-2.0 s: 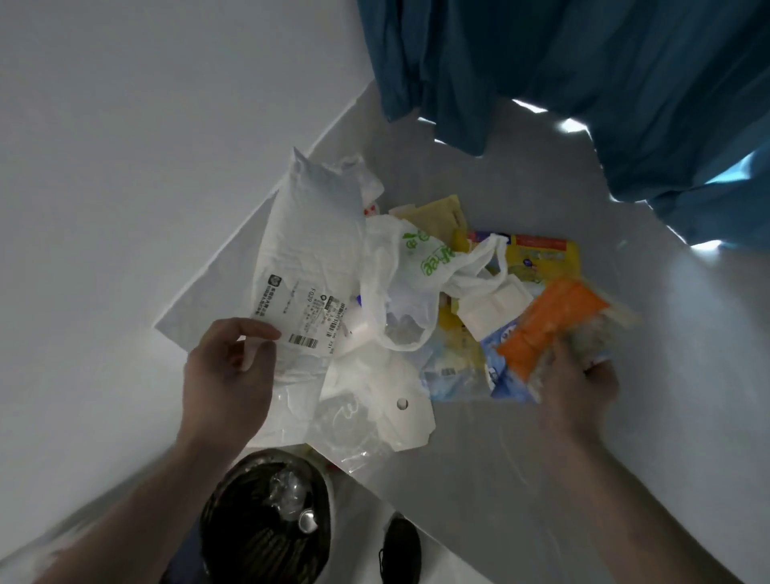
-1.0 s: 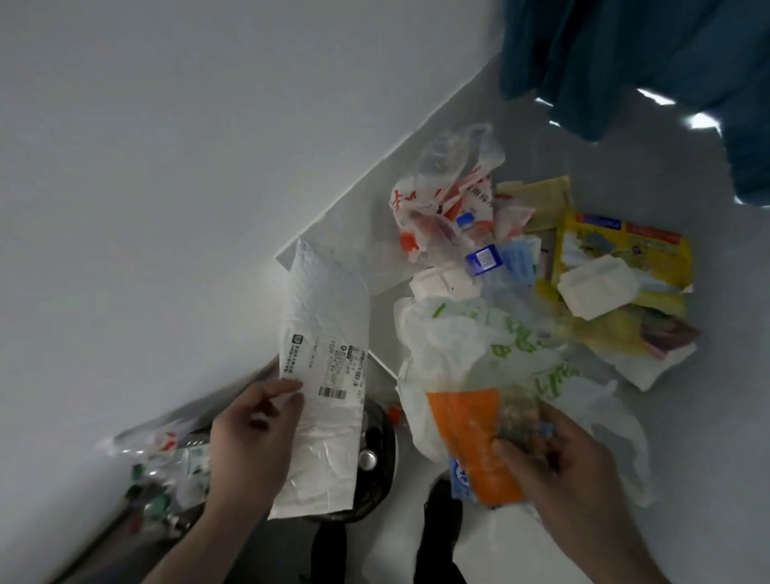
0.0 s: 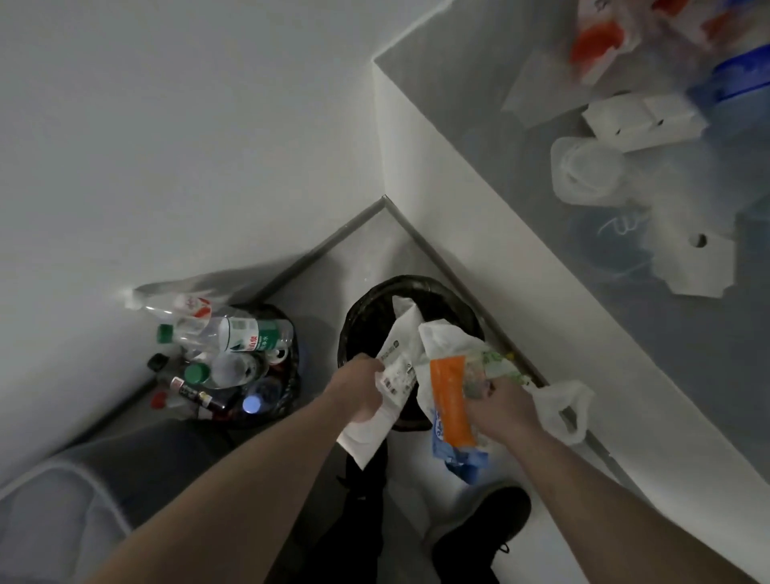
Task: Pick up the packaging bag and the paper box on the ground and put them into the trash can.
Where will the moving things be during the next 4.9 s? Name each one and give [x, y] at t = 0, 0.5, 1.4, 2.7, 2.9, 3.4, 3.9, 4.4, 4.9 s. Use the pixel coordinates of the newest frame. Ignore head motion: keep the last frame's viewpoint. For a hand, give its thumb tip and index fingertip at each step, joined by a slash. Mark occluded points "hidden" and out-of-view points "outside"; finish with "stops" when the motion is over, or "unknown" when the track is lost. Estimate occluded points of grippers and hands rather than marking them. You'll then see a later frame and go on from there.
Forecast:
white mailer bag with shipping label: [392, 376] [393, 364] [361, 395] stops
bunch of orange and blue wrappers with white plastic bag: [457, 397] [420, 366] [390, 354] stops
trash can with black liner: [409, 343] [409, 343] [412, 348] [389, 349] stops
clear bottle with red label and yellow cap: [462, 328] [462, 328] [462, 328] [462, 328] [462, 328] [471, 352] [608, 579] hidden hidden
clear bottle with red label and yellow cap: [529, 394] [529, 394] [529, 394] [529, 394] [529, 394] [529, 394] [691, 571] hidden hidden
left hand: [370, 388]/[381, 366] [395, 349]/[389, 345] [357, 373]/[362, 357] [509, 410]/[509, 385] [503, 387]/[503, 365] [493, 389]/[500, 372] outside/[660, 555] unknown
right hand: [459, 397]/[471, 402] [422, 361]/[426, 368] [447, 395]/[455, 367] [562, 461]/[567, 430] [543, 446]/[551, 418] [522, 459]/[519, 438] outside unknown

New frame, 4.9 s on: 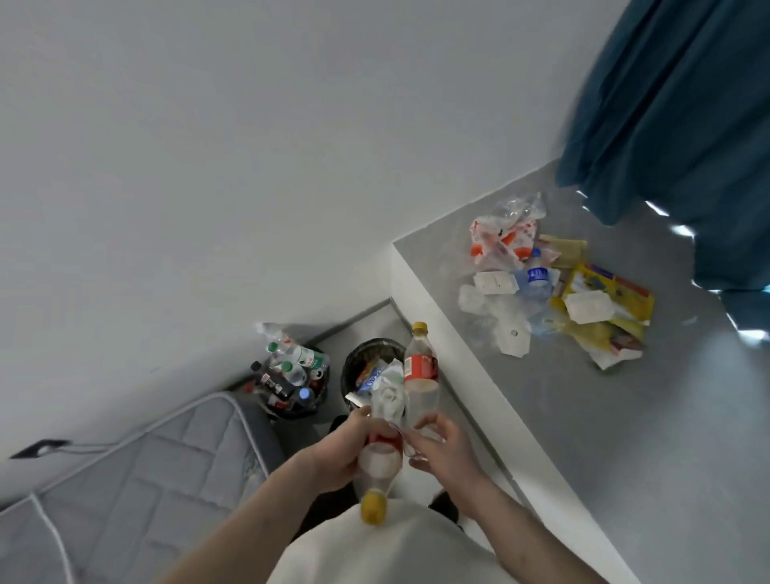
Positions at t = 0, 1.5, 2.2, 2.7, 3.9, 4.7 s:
clear bottle with red label and yellow cap: [380, 458] [327, 361] [311, 364] [318, 367] [371, 350] [389, 348]
clear bottle with red label and yellow cap: [421, 376] [386, 356] [368, 354] [376, 358] [389, 349] [388, 355]
left hand: [398, 441]/[391, 420] [331, 358]/[315, 362] [300, 364]/[303, 353] [319, 356]/[316, 356] [366, 339]/[373, 332] [370, 339]/[369, 337]
right hand: [400, 432]/[413, 434] [374, 355]/[383, 362] [356, 354]/[365, 355] [364, 357]/[378, 356] [385, 364]/[399, 353] [387, 358]/[390, 356]

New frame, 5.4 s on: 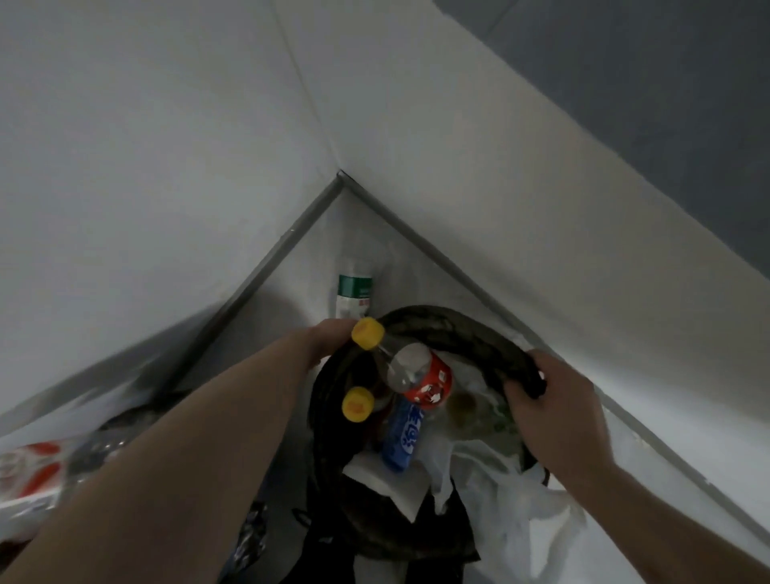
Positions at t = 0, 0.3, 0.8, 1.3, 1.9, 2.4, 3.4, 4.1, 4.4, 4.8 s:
trash can with black liner: [427, 431] [447, 407] [446, 403] [453, 418] stops
water bottle with green and white label: [354, 297] [347, 303] [271, 294] outside outside [396, 444] [425, 422] stops
left hand: [362, 336]/[360, 340] [369, 344]/[348, 347] [252, 384]/[297, 363] outside outside [363, 498]/[391, 408] unknown
right hand: [514, 380]/[512, 380] [543, 388]/[546, 389] [526, 421]/[562, 363] [235, 554]/[289, 515] outside/[439, 549] outside unknown

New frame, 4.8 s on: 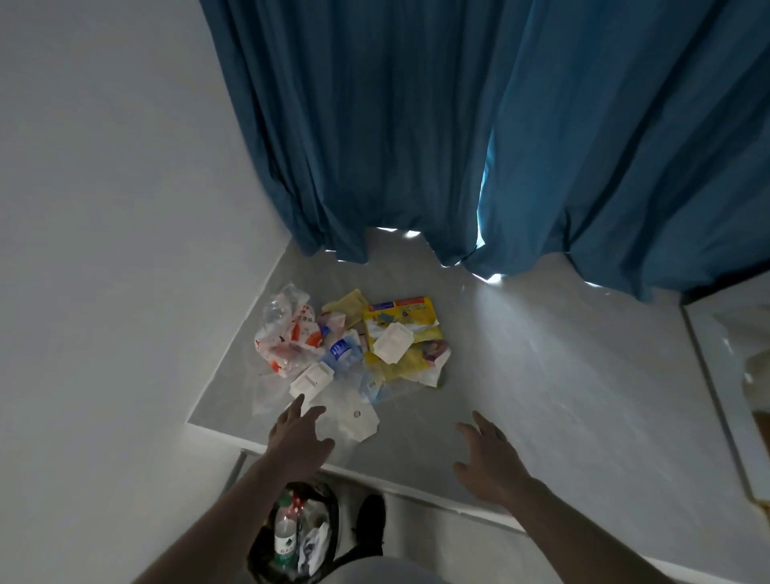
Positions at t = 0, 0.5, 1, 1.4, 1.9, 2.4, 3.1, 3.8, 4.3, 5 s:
translucent plastic bag with white lid: [301, 412] [301, 412] [301, 412] [301, 412] [301, 412] [301, 412] [306, 405] [327, 411] [348, 402] [361, 402]
clear plastic wrapper with blue print: [372, 387] [372, 387] [372, 387] [372, 387] [377, 387] [391, 412] [395, 410] [404, 384] [398, 384] [428, 375]
left hand: [333, 439]/[324, 404] [345, 395]/[339, 376] [339, 411]/[313, 371] [343, 415]/[310, 372] [338, 418]/[322, 371] [351, 445]/[344, 394] [338, 410]/[322, 387] [339, 389]/[293, 395] [338, 399]/[320, 407] [348, 394]/[340, 399]
right hand: [453, 459]/[459, 419] [425, 402]/[433, 377] [370, 385]/[384, 359] [356, 392]/[372, 362] [371, 392]/[382, 377] [386, 415]/[395, 398] [391, 417]/[401, 397] [401, 377]/[411, 381] [392, 376]/[398, 388] [426, 374]/[428, 375]

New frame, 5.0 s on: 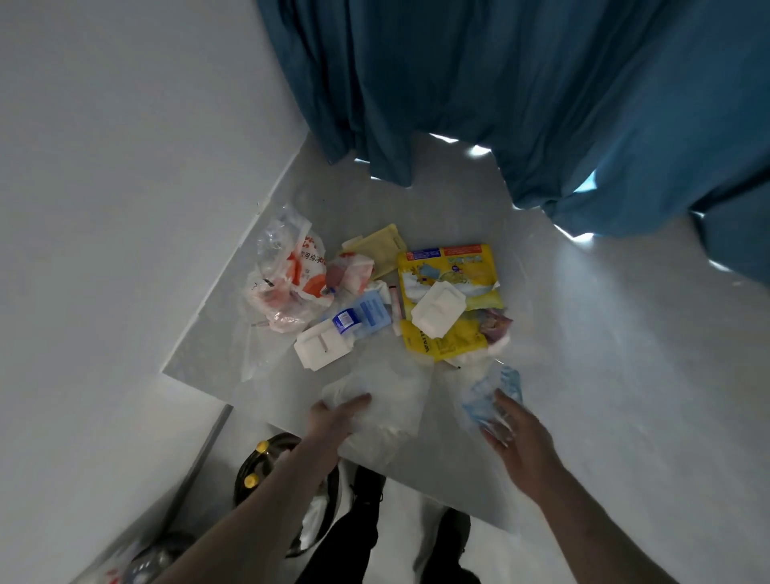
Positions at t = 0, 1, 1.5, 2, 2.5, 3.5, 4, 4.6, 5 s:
translucent plastic bag with white lid: [385, 397] outside outside outside outside [237, 548] [265, 523] stops
clear plastic wrapper with blue print: [491, 393] [529, 561] outside outside outside [309, 485] [309, 492] stops
left hand: [372, 403]/[359, 402] outside outside outside outside [221, 543]/[208, 532] [252, 509]/[235, 497] outside/[164, 547] outside
right hand: [493, 397]/[492, 393] outside outside outside outside [291, 510]/[324, 480] [305, 500]/[312, 494] outside/[284, 537] outside

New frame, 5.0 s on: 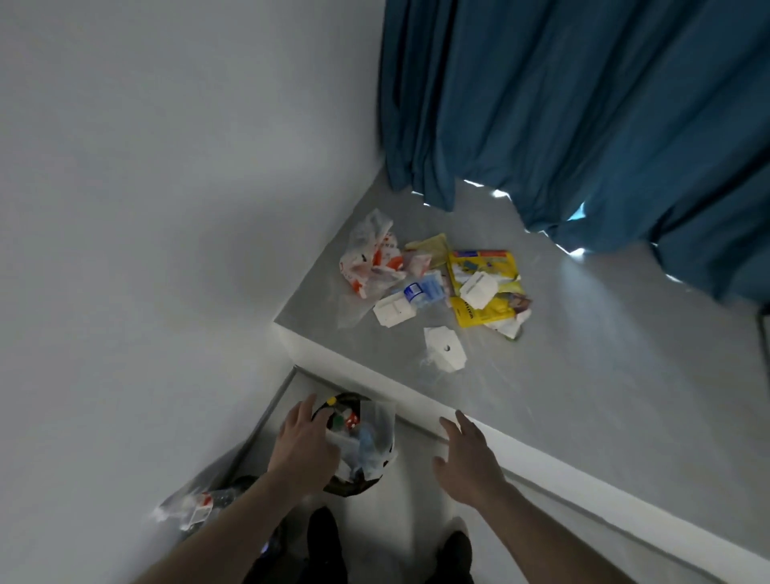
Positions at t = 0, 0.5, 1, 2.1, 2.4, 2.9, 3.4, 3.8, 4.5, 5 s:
white card with round hole and clear film: [445, 348] [445, 348] [445, 348] [445, 348] [457, 348] [461, 352] [460, 350] [461, 355] [473, 340] [586, 382]
white paper box with yellow WAITU bag: [479, 290] [479, 290] [479, 290] [478, 290] [482, 308] [489, 301] [501, 318] [511, 337] [565, 337] [648, 378]
large yellow packaging bag: [485, 269] [485, 269] [485, 269] [485, 269] [485, 269] [493, 271] [502, 282] stops
left hand: [335, 439]/[331, 399] [467, 419]/[456, 381] [500, 398]/[480, 369] [456, 368]/[425, 335] [455, 365]/[442, 319] [448, 361]/[450, 321] [450, 360]/[448, 320] [454, 365]/[448, 329] [485, 354]/[459, 338] [615, 377]/[551, 371]
right hand: [435, 453]/[443, 413] [594, 444]/[586, 402] [623, 397]/[611, 365] [485, 297]/[490, 270] [486, 311]/[482, 289] [478, 294]/[477, 257] [491, 313]/[493, 301] [507, 341]/[516, 326] [564, 334]/[566, 331] [665, 376]/[658, 372]

